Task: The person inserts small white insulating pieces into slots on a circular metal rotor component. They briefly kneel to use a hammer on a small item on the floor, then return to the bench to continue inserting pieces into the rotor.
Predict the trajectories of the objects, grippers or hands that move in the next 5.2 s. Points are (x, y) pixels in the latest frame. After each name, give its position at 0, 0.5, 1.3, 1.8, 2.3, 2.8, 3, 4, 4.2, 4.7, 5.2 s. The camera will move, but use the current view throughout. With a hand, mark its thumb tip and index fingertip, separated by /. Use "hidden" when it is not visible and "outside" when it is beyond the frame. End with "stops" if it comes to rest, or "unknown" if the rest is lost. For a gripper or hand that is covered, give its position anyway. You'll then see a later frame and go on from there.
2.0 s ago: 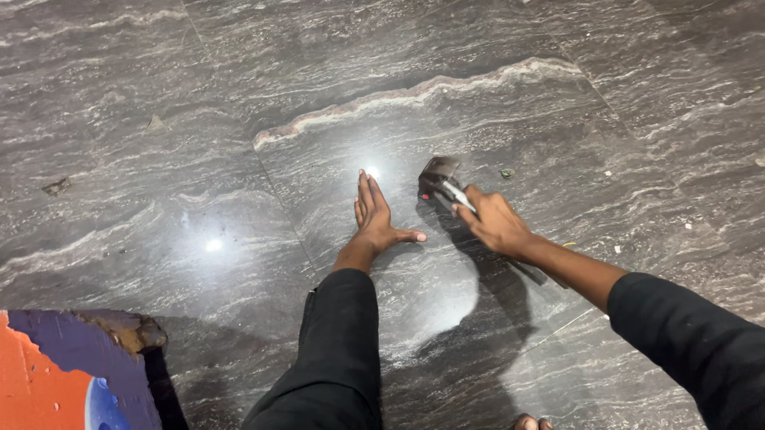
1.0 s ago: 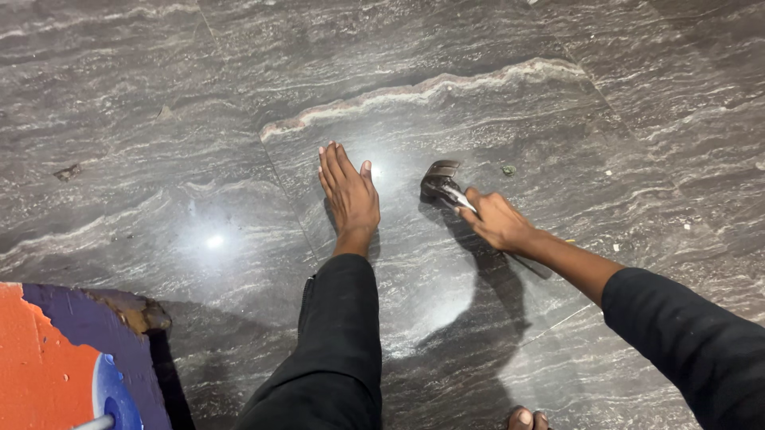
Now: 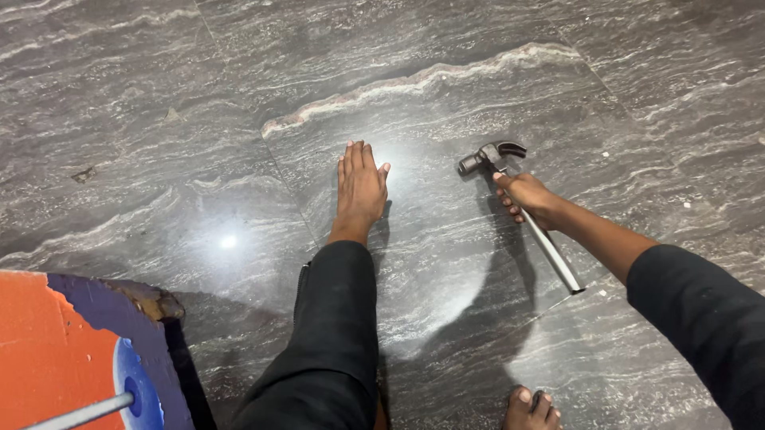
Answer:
steel claw hammer: (519, 205) (512, 195) (496, 180) (541, 190) stops
left hand: (388, 161)/(366, 140) (431, 210)/(391, 156) (414, 179)/(379, 137) (357, 37)/(332, 54) outside unknown
right hand: (494, 176)/(501, 195) (491, 178)/(506, 182) (502, 183)/(503, 178) (411, 116)/(417, 86) outside unknown

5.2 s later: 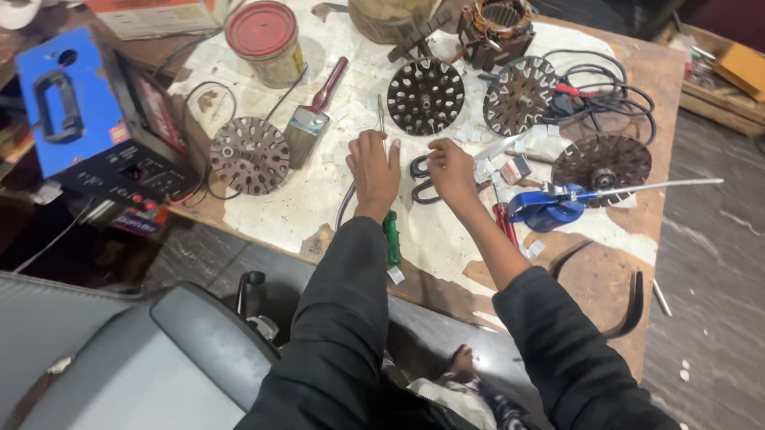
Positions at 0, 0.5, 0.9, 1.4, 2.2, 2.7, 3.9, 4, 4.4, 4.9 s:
black slotted rotor disc: (424, 96) (424, 96) (424, 96) (424, 96) (424, 96) (424, 96) (446, 100) (446, 100) (439, 101) (439, 101)
small white insulating piece: hidden (436, 166) (434, 161) (441, 158) (466, 134) (438, 100) (485, 77) (481, 79) (447, 76) (434, 83)
left hand: (397, 143)/(385, 139) (431, 168)/(436, 158) (423, 170)/(432, 154) (436, 159)/(446, 152) (463, 136)/(465, 129) (433, 94)/(438, 85) (433, 63)/(441, 56) (432, 65)/(441, 59) (432, 73)/(438, 65) (428, 79)/(434, 77)
right hand: (429, 157)/(429, 143) (437, 172)/(440, 163) (435, 166)/(443, 164) (444, 163)/(448, 163) (472, 138)/(473, 143) (435, 114)/(441, 89) (488, 76)/(488, 77) (485, 80)/(483, 82) (450, 81)/(453, 77) (437, 85)/(439, 81)

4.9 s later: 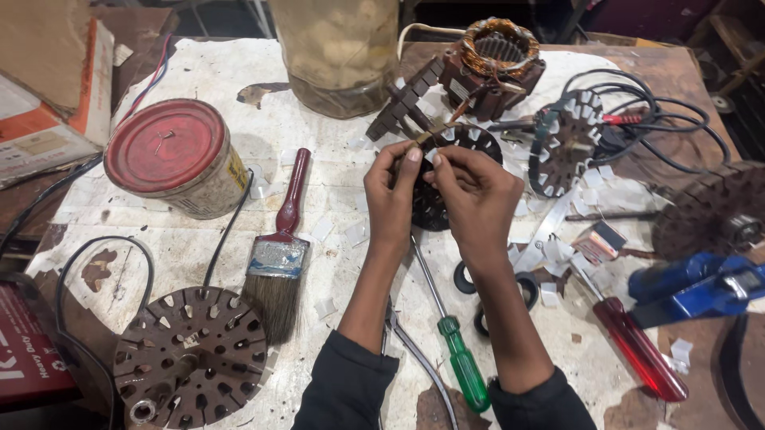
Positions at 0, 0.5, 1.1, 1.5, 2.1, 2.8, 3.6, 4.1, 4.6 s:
black slotted rotor disc: (440, 177) (442, 177) (444, 182) (445, 180) (453, 160) (460, 172) stops
small white insulating piece: (432, 156) (457, 153) (456, 168) (460, 165) (469, 118) (512, 156) (491, 147) (467, 152) (462, 163)
left hand: (416, 152)/(419, 146) (413, 159)/(413, 155) (415, 169)/(414, 162) (413, 166)/(411, 159) (429, 117)/(429, 113) (433, 133)/(434, 126) (431, 136)/(432, 131) (442, 144)/(441, 135) (435, 155)/(436, 144)
right hand: (438, 159)/(436, 152) (465, 156)/(461, 148) (465, 174)/(464, 165) (468, 173)/(468, 167) (478, 116)/(475, 112) (522, 154)/(518, 150) (486, 160)/(497, 140) (463, 164)/(475, 146) (458, 176)/(472, 157)

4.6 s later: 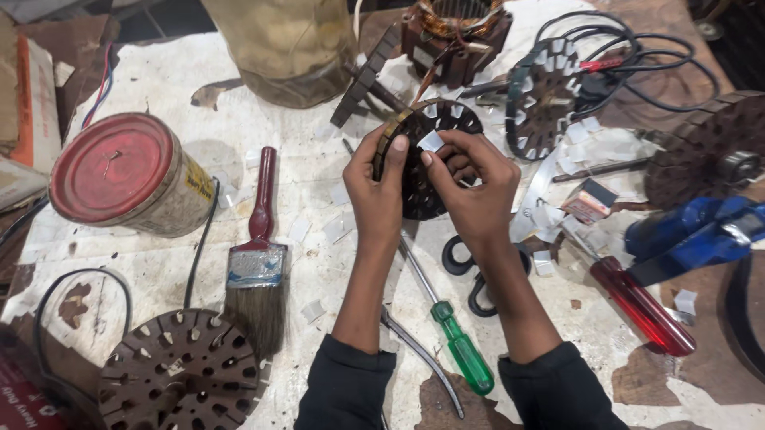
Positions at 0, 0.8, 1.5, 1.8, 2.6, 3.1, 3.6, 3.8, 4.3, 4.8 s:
black slotted rotor disc: (427, 159) (426, 152) (439, 147) (442, 148) (451, 144) (449, 144) (452, 144) (452, 143) (451, 146) (450, 150)
small white insulating piece: (430, 142) (438, 128) (457, 122) (441, 129) hidden hidden hidden hidden hidden hidden
small white insulating piece: hidden hidden hidden hidden hidden hidden hidden hidden (496, 147) (443, 122)
left hand: (400, 138)/(401, 125) (399, 128)/(400, 109) (407, 116)/(411, 106) (415, 111)/(420, 100) (398, 100)/(422, 117) (399, 104)/(417, 129) (404, 103)/(423, 125) (403, 106)/(423, 124) (410, 108)/(415, 110) (432, 128)/(445, 109)
right hand: (429, 156)/(440, 133) (437, 143)/(447, 126) (454, 131)/(463, 119) (437, 145)/(449, 118) (536, 143)/(541, 136) (531, 169)/(529, 148) (532, 157)/(528, 146) (525, 162)/(521, 147) (511, 153)/(506, 145) (455, 132)/(448, 123)

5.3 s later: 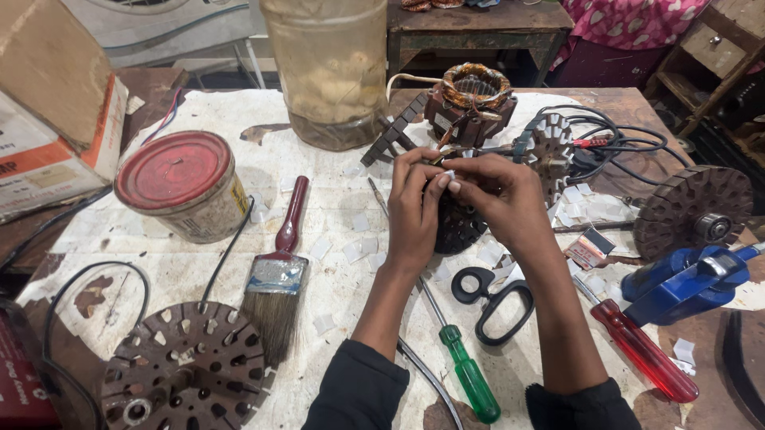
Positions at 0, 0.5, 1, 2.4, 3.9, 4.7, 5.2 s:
black slotted rotor disc: (455, 203) (452, 204) (450, 205) (470, 210) stops
small white insulating piece: (449, 177) (444, 189) (443, 188) (477, 174) (477, 177) (469, 187) (471, 185)
left hand: (444, 173)/(444, 175) (433, 167)/(444, 176) (427, 168)/(442, 176) (453, 179)/(463, 165) (452, 183)/(464, 166) (453, 184)/(462, 173) (457, 187)/(468, 173)
right hand: (453, 188)/(447, 159) (453, 195)/(444, 170) (450, 198)/(445, 175) (486, 174)/(484, 163) (482, 178)/(488, 164) (475, 186)/(481, 178) (476, 195)/(491, 143)

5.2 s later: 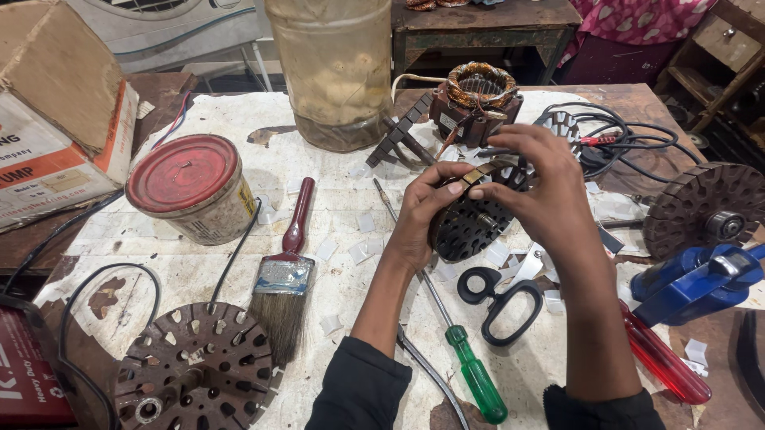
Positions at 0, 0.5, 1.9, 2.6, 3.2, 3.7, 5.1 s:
black slotted rotor disc: (475, 211) (474, 212) (469, 209) (464, 216) (458, 220) stops
left hand: (457, 187)/(468, 172) (474, 198)/(469, 169) (464, 191)/(465, 170) (445, 172)/(448, 182) (437, 180)/(442, 184) (439, 179)/(442, 187) (434, 183)/(438, 191)
right hand: (476, 194)/(491, 142) (485, 186)/(471, 152) (471, 176)/(467, 157) (469, 179)/(455, 159) (464, 185)/(448, 163) (463, 189)/(448, 168) (459, 192)/(445, 172)

